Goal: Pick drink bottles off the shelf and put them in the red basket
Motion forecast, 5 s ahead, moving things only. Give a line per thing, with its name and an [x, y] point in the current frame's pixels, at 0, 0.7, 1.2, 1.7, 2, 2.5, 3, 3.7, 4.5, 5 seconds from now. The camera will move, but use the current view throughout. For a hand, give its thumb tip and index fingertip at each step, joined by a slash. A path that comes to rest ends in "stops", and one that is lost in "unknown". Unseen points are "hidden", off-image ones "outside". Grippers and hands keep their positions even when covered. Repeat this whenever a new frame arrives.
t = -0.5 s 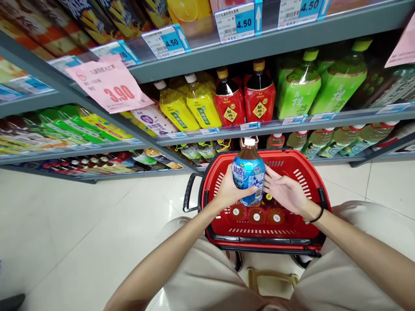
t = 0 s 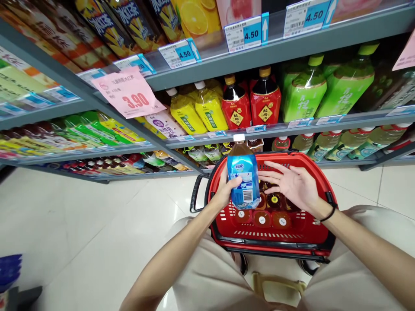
blue-labelled iced tea bottle with white cap: [243, 175] [253, 182] [252, 183] [252, 189] [252, 187] [255, 182] [253, 181] [253, 181] [251, 185] [249, 193]
left hand: [241, 177]/[239, 163] [245, 168]/[256, 169] [237, 163]/[254, 167] [240, 169]/[258, 170] [240, 165]/[255, 169] [243, 159]/[253, 168] [232, 163]/[246, 167] [232, 155]/[239, 164] [231, 162]/[239, 163] [232, 164]/[241, 166]
right hand: [285, 167]/[264, 164] [256, 199]/[257, 193] [253, 207]/[259, 188] [250, 214]/[258, 189] [250, 211]/[257, 188] [264, 185]/[268, 199] [268, 177]/[257, 186] [259, 199]/[266, 173] [259, 208]/[263, 180] [256, 218]/[261, 186]

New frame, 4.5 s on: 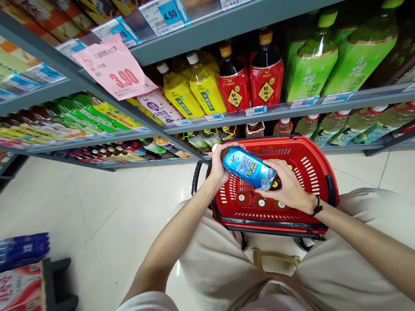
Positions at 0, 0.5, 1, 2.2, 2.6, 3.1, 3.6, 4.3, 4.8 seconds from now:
blue-labelled iced tea bottle with white cap: [249, 168] [247, 175] [244, 180] [252, 178] [253, 160] [263, 158] [245, 172] [247, 180] [247, 183]
left hand: [229, 144]/[237, 146] [229, 146]/[238, 149] [231, 151]/[240, 154] [238, 149]/[246, 151] [229, 140]/[238, 146] [238, 145]/[245, 149] [242, 159]/[239, 160] unknown
right hand: [257, 190]/[262, 163] [253, 199]/[259, 168] [259, 205]/[255, 169] [263, 209]/[262, 164] [270, 170]/[271, 152] [289, 144]/[272, 157] [280, 161]/[286, 155] [283, 174]/[284, 170] [281, 176]/[284, 174]

